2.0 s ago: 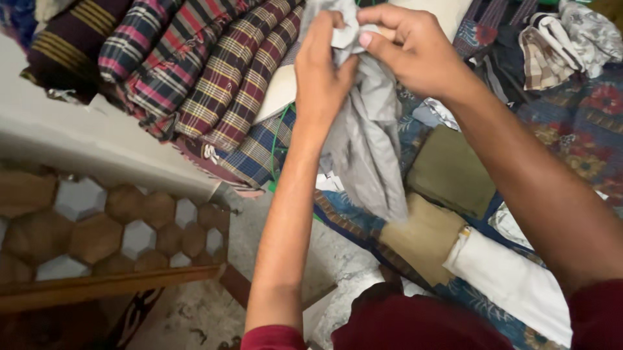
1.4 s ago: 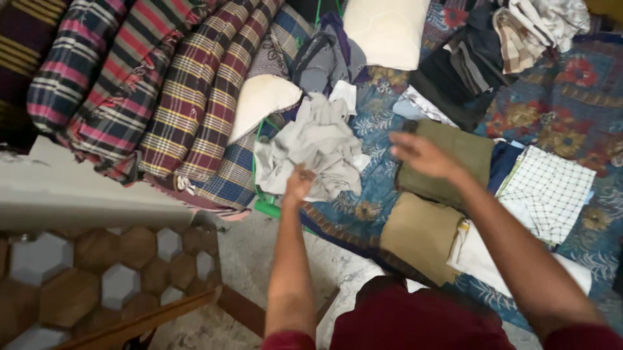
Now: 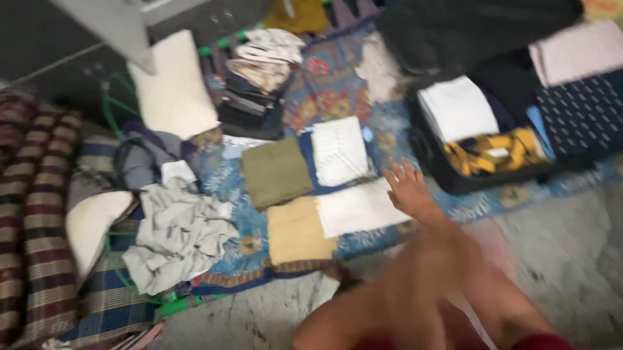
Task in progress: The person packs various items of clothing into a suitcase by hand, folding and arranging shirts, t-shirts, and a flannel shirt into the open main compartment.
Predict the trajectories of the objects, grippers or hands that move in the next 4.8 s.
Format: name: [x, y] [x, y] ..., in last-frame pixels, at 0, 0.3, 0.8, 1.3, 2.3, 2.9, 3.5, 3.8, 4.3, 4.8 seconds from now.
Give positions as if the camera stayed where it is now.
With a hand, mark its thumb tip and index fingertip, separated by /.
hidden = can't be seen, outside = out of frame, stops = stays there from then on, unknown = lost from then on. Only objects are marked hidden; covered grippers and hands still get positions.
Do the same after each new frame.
yellow and black plaid flannel shirt: [494, 153] [494, 153] [494, 153] [494, 153] [494, 153] [506, 144] [537, 84] [544, 82] [526, 103] [525, 100]
left hand: [456, 251]/[465, 222] [583, 337]/[607, 298] [590, 279]/outside [567, 131]/[583, 76] [475, 138]/[461, 114] [489, 150]/[478, 136] [559, 76]/[499, 83] [539, 85]/[512, 79] [461, 119]/[454, 115] [457, 126]/[448, 117]
right hand: [391, 196]/[385, 170] [434, 208]/[431, 182] [482, 188]/[488, 157] [493, 142]/[498, 114] [492, 117]/[492, 89] [519, 146]/[500, 133] [554, 63]/[522, 78] [564, 57]/[532, 71] [594, 78]/[590, 85] [524, 116]/[530, 84]

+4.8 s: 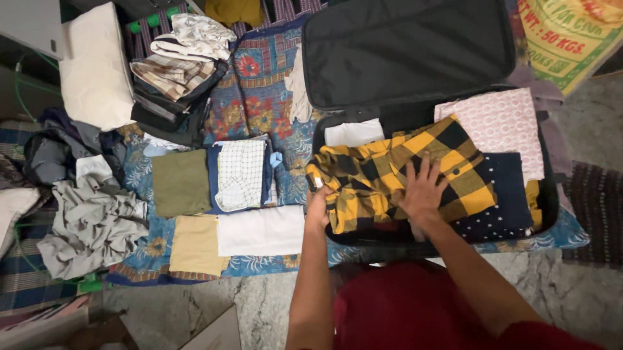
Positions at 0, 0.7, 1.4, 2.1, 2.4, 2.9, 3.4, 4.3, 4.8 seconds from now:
yellow and black plaid flannel shirt: [399, 178] [415, 172] [408, 174] [388, 151] [402, 153] [406, 168] [397, 156] [332, 190] [224, 199]
left hand: [329, 190]/[328, 177] [300, 195]/[298, 182] [304, 196]/[298, 182] [291, 203]/[282, 183] [290, 197]/[278, 178] [290, 177]/[279, 160] [316, 200]/[302, 154] [125, 247]/[66, 220] outside
right hand: [395, 194]/[409, 161] [521, 144]/[525, 132] [351, 201]/[351, 171] [333, 83]/[311, 66] [352, 209]/[333, 163] [447, 258]/[451, 266] [320, 263]/[359, 201] [224, 150]/[224, 127] [249, 128]/[257, 105]

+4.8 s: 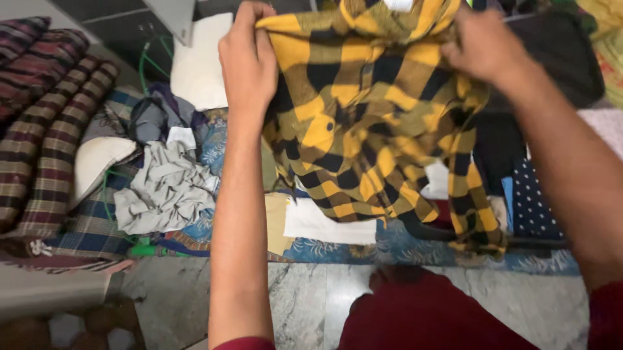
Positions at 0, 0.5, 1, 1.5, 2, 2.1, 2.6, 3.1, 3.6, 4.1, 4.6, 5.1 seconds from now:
yellow and black plaid flannel shirt: [375, 122] [323, 117] [248, 121] [207, 124] [157, 132] [157, 136] [183, 148] stops
left hand: [257, 25]/[267, 8] [200, 74]/[165, 80] [65, 93]/[55, 94] [13, 128]/[15, 144] [6, 135]/[3, 129] [41, 142]/[3, 137] [152, 152]/[142, 146] [231, 148]/[222, 132] [331, 154]/[327, 135] [413, 184]/[416, 162] [424, 185]/[430, 165] [430, 172]/[436, 153]
right hand: [446, 43]/[458, 26] outside outside [152, 12]/[150, 12] [83, 66]/[87, 48] [105, 97]/[98, 64] [204, 141]/[195, 117] [266, 164]/[261, 135] [354, 173]/[358, 142] [419, 202]/[437, 171] [430, 199]/[451, 175] [446, 193]/[463, 168]

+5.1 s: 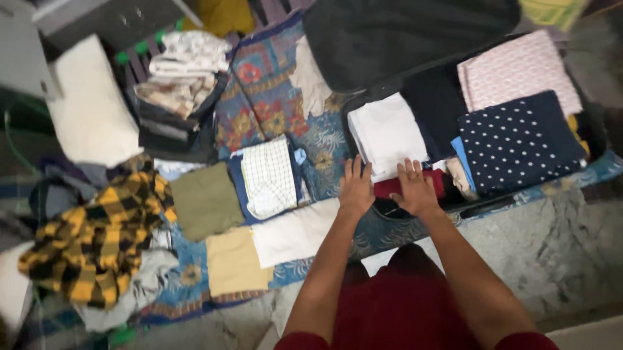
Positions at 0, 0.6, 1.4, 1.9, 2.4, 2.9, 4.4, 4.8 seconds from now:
white printed t-shirt: [388, 134] [388, 134] [378, 127] [381, 132] [382, 125] [438, 106] [442, 120] [446, 108]
left hand: [369, 186]/[368, 163] [384, 166]/[365, 164] [402, 144]/[380, 141] [392, 159]/[372, 160] [415, 137]/[393, 131] [448, 126]/[448, 116] [410, 157]/[408, 165] [374, 97]/[385, 101]
right hand: [393, 197]/[401, 165] [395, 171]/[398, 141] [376, 138]/[391, 135] [385, 138]/[389, 129] [399, 127]/[395, 123] [482, 89]/[474, 90] [490, 121]/[470, 106] [478, 87]/[475, 83]

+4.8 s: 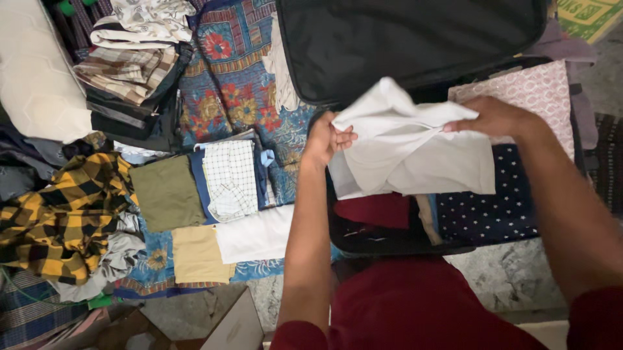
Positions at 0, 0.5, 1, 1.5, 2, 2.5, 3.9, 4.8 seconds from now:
white printed t-shirt: [411, 144] [408, 113] [402, 108] [396, 121] [358, 150] [262, 230] [51, 306] outside
left hand: [332, 114]/[346, 120] [368, 108]/[338, 84] [411, 160]/[397, 120] [323, 144]/[316, 128] [239, 202]/[255, 190] [140, 296]/[148, 276] outside outside
right hand: [451, 130]/[453, 116] [430, 66]/[454, 29] [413, 130]/[417, 124] [371, 110]/[374, 55] [315, 146]/[303, 142] [166, 218]/[182, 208] outside outside

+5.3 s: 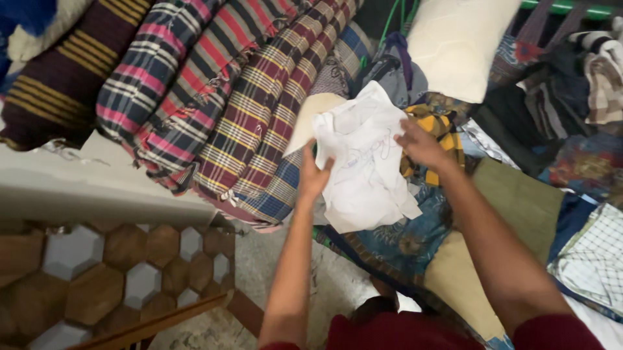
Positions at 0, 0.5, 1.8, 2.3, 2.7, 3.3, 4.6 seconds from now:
left hand: [333, 158]/[312, 138] [390, 199]/[385, 172] [594, 344]/[622, 314] outside outside outside outside
right hand: [396, 137]/[403, 118] [414, 206]/[417, 181] outside outside outside outside outside

